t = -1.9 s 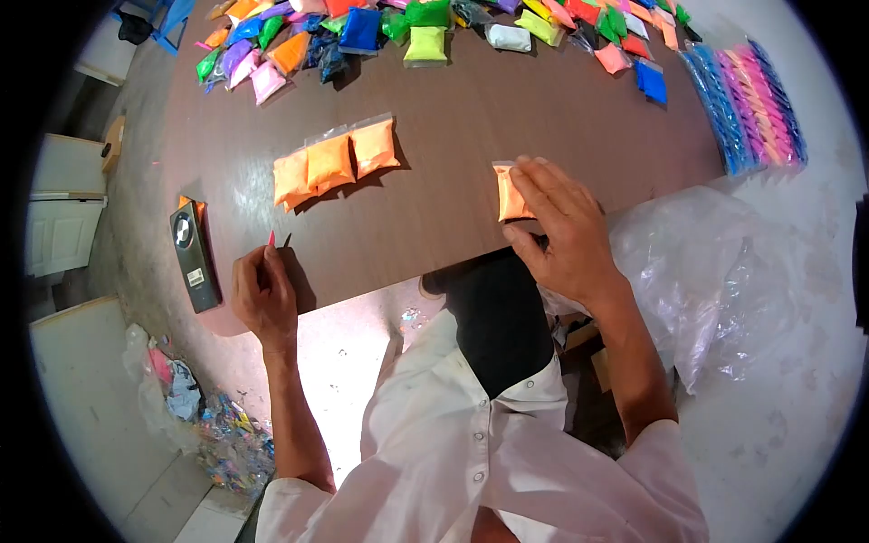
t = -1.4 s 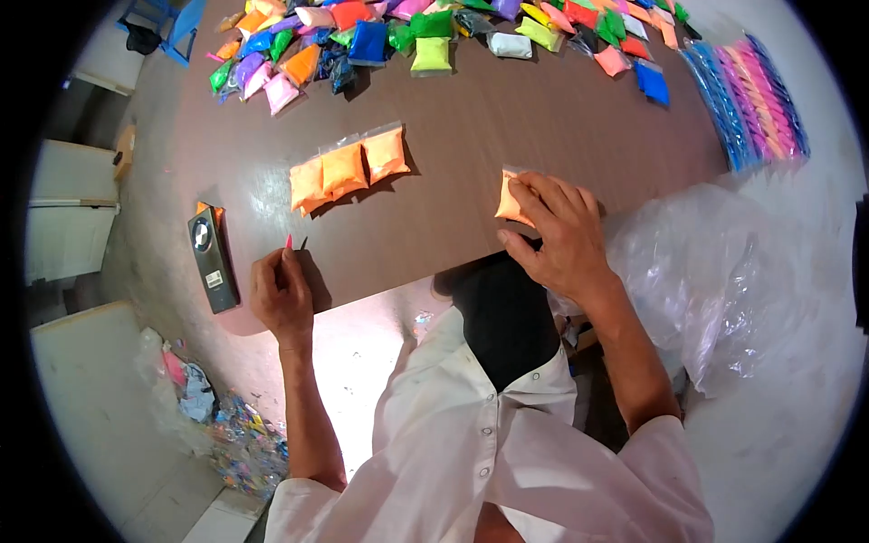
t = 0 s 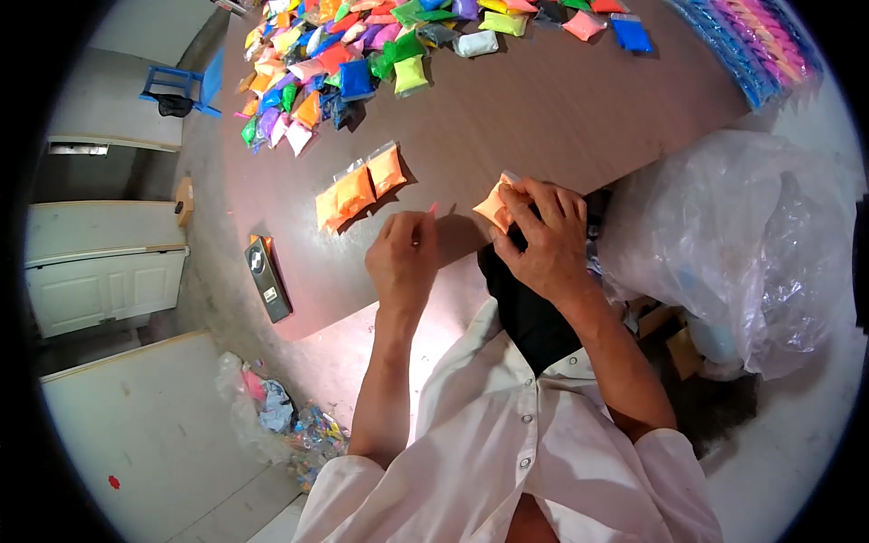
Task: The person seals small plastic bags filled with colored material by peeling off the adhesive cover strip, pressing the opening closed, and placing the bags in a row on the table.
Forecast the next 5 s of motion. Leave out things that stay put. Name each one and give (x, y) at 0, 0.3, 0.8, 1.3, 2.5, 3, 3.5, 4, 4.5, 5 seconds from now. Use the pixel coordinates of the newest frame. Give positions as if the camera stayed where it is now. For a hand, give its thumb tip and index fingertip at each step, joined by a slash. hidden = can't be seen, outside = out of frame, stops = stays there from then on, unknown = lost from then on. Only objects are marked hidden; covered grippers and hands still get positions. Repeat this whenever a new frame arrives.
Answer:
small orange-filled plastic bag: (500, 204) (498, 192) (397, 353) (478, 201) (483, 195) (413, 168) (381, 171) stops
thin pink plastic tool: (430, 213) (385, 243) (324, 254) stops
left hand: (426, 218)/(422, 223) (382, 247)/(379, 251) (323, 258)/(325, 261) stops
right hand: (502, 227)/(507, 189) (500, 215)/(504, 179) (408, 359)/(390, 342) (475, 234)/(466, 186) (472, 239)/(470, 192) (416, 187)/(397, 171) (382, 181)/(364, 166) (382, 177)/(362, 163) (489, 171)/(481, 151) (493, 161)/(489, 144)

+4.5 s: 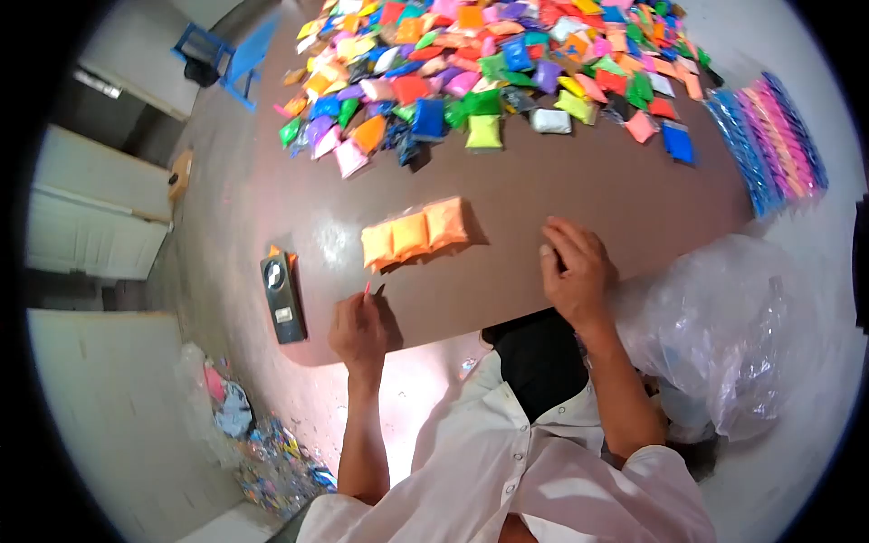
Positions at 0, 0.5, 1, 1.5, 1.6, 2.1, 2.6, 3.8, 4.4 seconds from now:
small orange-filled plastic bag: (657, 67) (657, 67) (657, 67) (657, 67) (661, 70) (663, 125) (531, 291) (484, 354) (481, 345)
thin pink plastic tool: (365, 293) (362, 291) (358, 289) (361, 284) (359, 286) (359, 288) (353, 293) (355, 309) (355, 309)
left hand: (367, 298)/(364, 296) (361, 299)/(357, 296) (359, 295)/(356, 294) (370, 284)/(360, 286) (366, 288)/(359, 292) (355, 297)/(353, 295) (355, 297)/(348, 292) (495, 355)/(490, 351) (485, 335)/(483, 333)
right hand: (550, 251)/(548, 232) (559, 245)/(561, 230) (689, 105)/(692, 93) (675, 81)/(670, 61) (673, 79)/(670, 66) (677, 133)/(664, 143) (558, 301)/(544, 307) (504, 358)/(500, 354) (500, 348)/(497, 340)

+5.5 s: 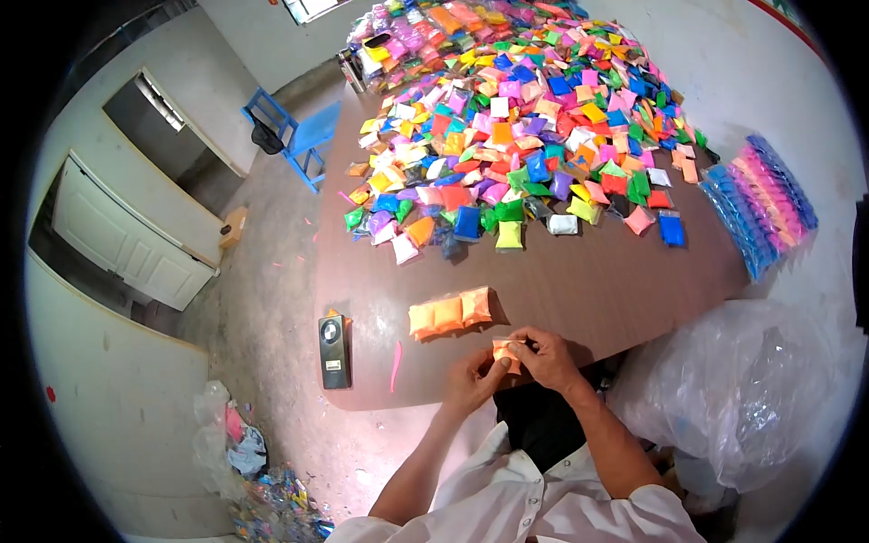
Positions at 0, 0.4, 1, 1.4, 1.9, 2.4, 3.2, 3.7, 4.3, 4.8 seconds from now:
left hand: (506, 359)/(503, 357) (503, 357)/(502, 357) (501, 359)/(502, 356) (500, 357)/(500, 359) (496, 349)/(497, 357) (496, 353)/(497, 360) (491, 355)/(487, 367) (501, 360)/(500, 352) stops

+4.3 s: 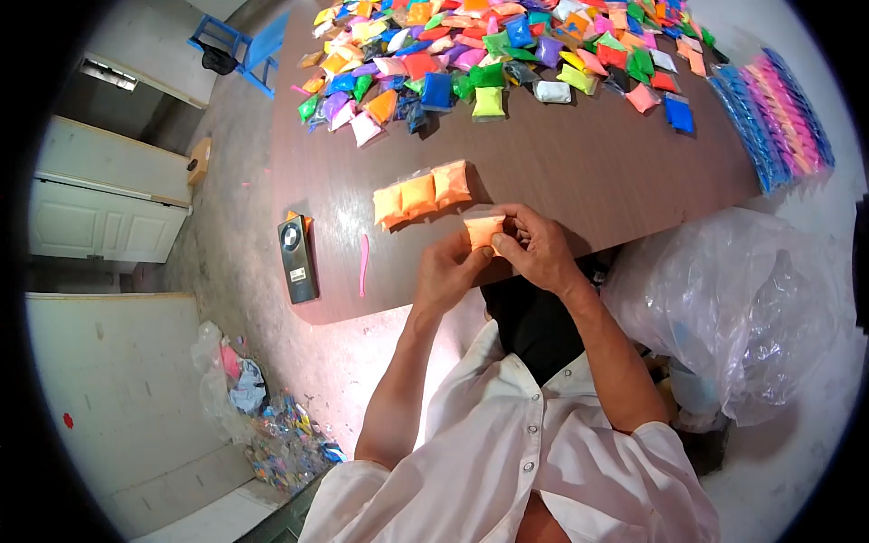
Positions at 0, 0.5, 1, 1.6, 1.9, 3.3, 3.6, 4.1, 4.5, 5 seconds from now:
small orange-filled plastic bag: (485, 232) (486, 241) (490, 245) (493, 255) (492, 256) (490, 236) (483, 235) (482, 229) (486, 233) (491, 238)
right hand: (498, 235)/(496, 215) (500, 238)/(497, 224) (502, 237)/(498, 225) (499, 238)/(498, 234) (497, 238)/(496, 237) (500, 237)/(499, 220) (493, 239)/(495, 225) (493, 240)/(498, 230) stops

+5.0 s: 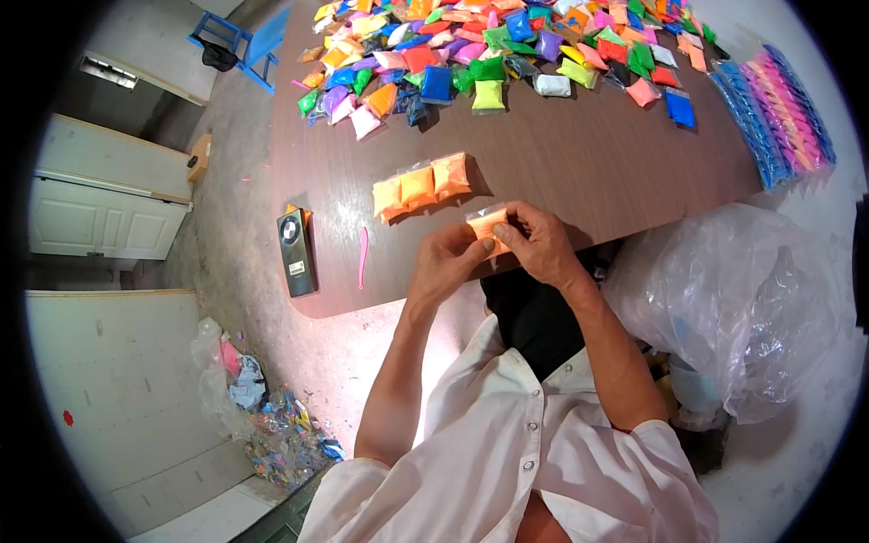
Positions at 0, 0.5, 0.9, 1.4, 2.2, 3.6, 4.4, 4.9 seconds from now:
small orange-filled plastic bag: (490, 229) (491, 235) (487, 237) (491, 244) (499, 253) (504, 251) stops
thin pink plastic tool: (363, 257) (363, 257) (363, 257) (363, 257) (363, 257) (464, 274) (489, 252) (477, 242)
left hand: (487, 238)/(484, 240) (485, 239)/(482, 239) (484, 237)/(482, 238) (476, 233)/(479, 233) (456, 239)/(459, 234) (455, 294)/(451, 273) (484, 258)/(482, 260) (472, 249)/(468, 250)
right hand: (497, 226)/(500, 222) (497, 228)/(499, 224) (494, 231)/(496, 225) (496, 230)/(495, 227) (505, 233)/(506, 217) (510, 281)/(507, 263) (513, 275)/(513, 269) (512, 275)/(513, 270)

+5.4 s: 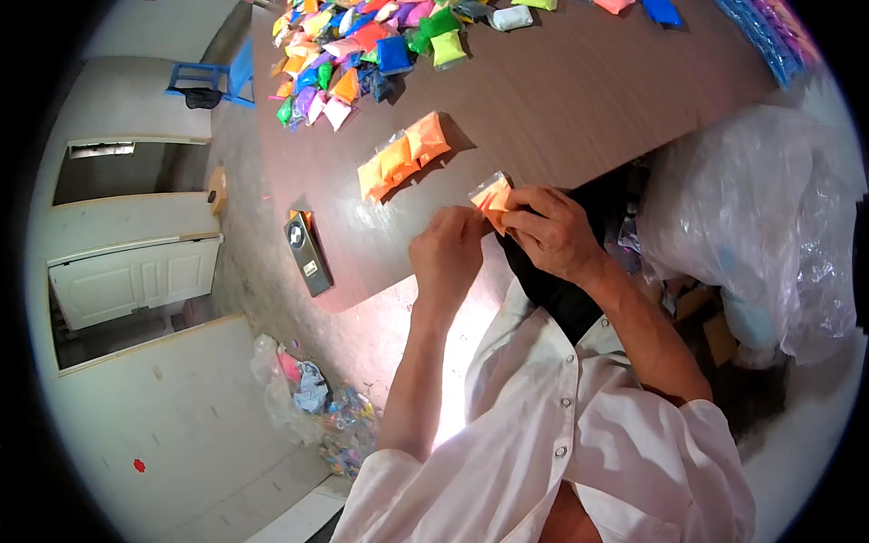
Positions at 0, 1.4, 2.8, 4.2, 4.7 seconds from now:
thin pink plastic tool: (482, 208) (479, 206) (475, 207) (476, 189) (478, 187)
left hand: (474, 213)/(472, 218) (470, 218)/(472, 219) (473, 221)/(470, 226) (471, 205)/(470, 201) (470, 204)/(468, 198)

